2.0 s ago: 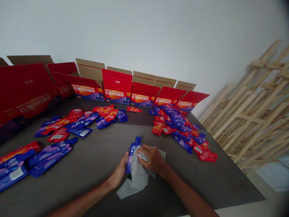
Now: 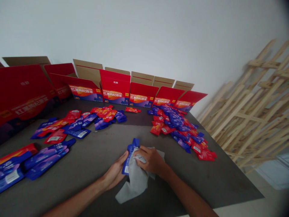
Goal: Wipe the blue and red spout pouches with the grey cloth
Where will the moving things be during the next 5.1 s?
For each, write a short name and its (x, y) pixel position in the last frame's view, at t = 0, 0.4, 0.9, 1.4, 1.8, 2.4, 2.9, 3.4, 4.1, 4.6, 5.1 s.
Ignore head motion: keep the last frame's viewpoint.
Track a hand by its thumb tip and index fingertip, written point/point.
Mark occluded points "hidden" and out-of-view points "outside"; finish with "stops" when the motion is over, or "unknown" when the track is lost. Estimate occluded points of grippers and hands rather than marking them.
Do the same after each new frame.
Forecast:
grey cloth: (137, 178) (135, 176) (137, 185) (135, 179) (135, 175) (138, 184) (139, 187) (139, 183) (140, 185) stops
blue spout pouch: (130, 157) (130, 156) (130, 156) (131, 157) (130, 157) (130, 155) (133, 133) (151, 118) (148, 122) stops
blue spout pouch: (45, 166) (45, 166) (45, 166) (45, 166) (45, 166) (45, 166) (45, 166) (45, 166) (45, 166) (49, 160) (52, 155)
left hand: (130, 152)/(137, 151) (131, 153)/(138, 152) (129, 152)/(138, 155) (132, 154)/(139, 155) (133, 155)/(139, 153) (129, 150)/(137, 151) (132, 129)/(138, 129) (161, 122)/(155, 117) (129, 133)/(132, 132) (66, 150)/(54, 145) (64, 147)/(62, 142)
right hand: (137, 160)/(134, 156) (137, 157)/(134, 153) (133, 170)/(129, 165) (135, 163)/(132, 159) (137, 158)/(135, 154) (134, 169)/(131, 164) (132, 178)/(128, 172) (133, 175)/(130, 167) (134, 173)/(130, 167) stops

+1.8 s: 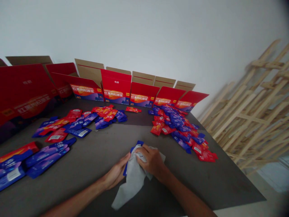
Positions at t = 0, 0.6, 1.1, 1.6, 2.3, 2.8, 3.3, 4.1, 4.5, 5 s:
grey cloth: (135, 175) (138, 184) (139, 187) (139, 183) (140, 185) (140, 186) (140, 186) (136, 181) (134, 182) (137, 186)
blue spout pouch: (131, 157) (130, 154) (133, 132) (152, 118) (148, 122) stops
blue spout pouch: (46, 165) (46, 165) (46, 165) (46, 165) (46, 165) (49, 159) (53, 154) (123, 154) (129, 156) (127, 158)
left hand: (133, 155)/(139, 153) (129, 150)/(137, 151) (132, 129)/(138, 129) (161, 122)/(155, 117) (129, 133)/(133, 131) (67, 149)/(55, 144) (65, 146)/(63, 141) (123, 144)/(130, 150) (127, 147)/(137, 152) (124, 145)/(137, 148)
right hand: (137, 158)/(135, 153) (134, 169)/(131, 164) (132, 178)/(128, 172) (133, 175)/(130, 167) (134, 173)/(130, 167) (135, 172)/(131, 167) (134, 171)/(130, 167) (134, 165)/(131, 160) (133, 164)/(130, 160) (133, 172)/(129, 167)

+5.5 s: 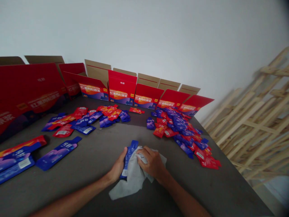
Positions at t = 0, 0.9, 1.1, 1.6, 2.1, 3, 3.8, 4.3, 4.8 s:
grey cloth: (135, 176) (137, 187) (135, 188) (137, 190) (138, 176) (137, 174) (135, 176) (140, 172) (139, 169)
blue spout pouch: (129, 159) (131, 158) (130, 158) (131, 162) (129, 172) (125, 157) (131, 151) (134, 158) (133, 160)
left hand: (129, 147)/(137, 152) (130, 147)/(141, 151) (129, 147)/(142, 152) (131, 152)/(144, 156) (134, 155)/(143, 158) (125, 144)/(134, 150) (131, 148)/(131, 140) (135, 154)/(138, 146) (136, 155)/(139, 148)
right hand: (138, 158)/(136, 155) (133, 172)/(130, 166) (132, 171)/(130, 165) (134, 174)/(131, 169) (142, 155)/(140, 151) (142, 156)/(140, 154) (138, 168)/(135, 164) (141, 156)/(139, 152) (144, 151)/(142, 148)

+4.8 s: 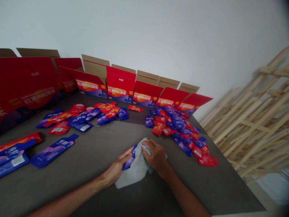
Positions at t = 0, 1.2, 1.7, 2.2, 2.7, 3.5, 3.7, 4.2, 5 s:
grey cloth: (137, 167) (136, 182) (136, 183) (136, 183) (134, 181) (135, 173) (133, 181) (137, 171) (136, 172)
blue spout pouch: (131, 158) (152, 121) (150, 123) stops
blue spout pouch: (53, 151) (53, 151) (53, 151) (57, 149) (99, 145) (129, 165) (131, 154) (131, 161) (131, 158)
left hand: (134, 152)/(137, 146) (156, 116)/(156, 115) (133, 133)/(138, 129) (65, 149)/(60, 140) (101, 146)/(102, 138) (134, 153)/(138, 155) (131, 151)/(136, 159) (132, 154)/(139, 158) (130, 151)/(137, 154)
right hand: (143, 149)/(140, 146) (131, 170)/(128, 163) (131, 170)/(129, 163) (131, 169)/(129, 163) (130, 167)/(128, 160) (138, 152)/(137, 149) (130, 166)/(129, 161) (143, 148)/(141, 146) (141, 151)/(139, 149)

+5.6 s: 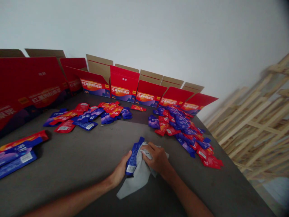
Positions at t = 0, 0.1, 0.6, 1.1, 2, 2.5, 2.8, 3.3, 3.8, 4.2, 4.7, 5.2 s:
grey cloth: (140, 173) (140, 171) (141, 182) (141, 170) (139, 171) (139, 172) (141, 168) (139, 180) (139, 175) (138, 176) (138, 179) (138, 172)
blue spout pouch: (134, 157) (134, 157) (133, 154) (135, 158) (132, 146) (136, 149) (136, 151) (136, 151) (136, 155) (136, 155) (136, 154) (136, 157)
left hand: (134, 151)/(140, 153) (134, 151)/(140, 154) (130, 150)/(136, 153) (134, 152)/(141, 152) (131, 144)/(132, 137) (135, 147)/(139, 141) (137, 148)/(140, 143) (134, 147)/(138, 141) (137, 153)/(142, 145) (137, 152)/(142, 145) (136, 151)/(141, 144) (137, 154)/(143, 147)
right hand: (143, 153)/(141, 150) (145, 150)/(143, 148) (137, 168)/(135, 164) (146, 148)/(145, 147) (146, 156)/(144, 153) (142, 154)/(140, 151) (146, 148)/(144, 146) (136, 162)/(134, 157) (140, 156)/(138, 153) (139, 157)/(137, 153) (135, 165)/(133, 159) (143, 152)/(141, 148)

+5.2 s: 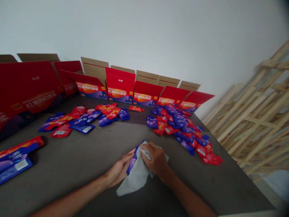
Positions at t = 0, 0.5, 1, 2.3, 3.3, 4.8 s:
grey cloth: (138, 173) (138, 180) (137, 180) (140, 186) (139, 187) (136, 176)
blue spout pouch: (134, 159) (135, 156) (135, 156) (157, 122) (154, 122) (154, 122)
blue spout pouch: (84, 128) (84, 128) (84, 128) (84, 128) (86, 134) (133, 155)
left hand: (136, 155)/(141, 148) (135, 153)/(140, 147) (135, 153)/(140, 147) (158, 124)/(159, 118) (104, 145)/(104, 138) (135, 157)/(139, 150)
right hand: (142, 152)/(140, 149) (136, 164)/(133, 159) (136, 163)/(134, 158) (134, 174)/(131, 167) (134, 172)/(131, 167) (139, 154)/(137, 151)

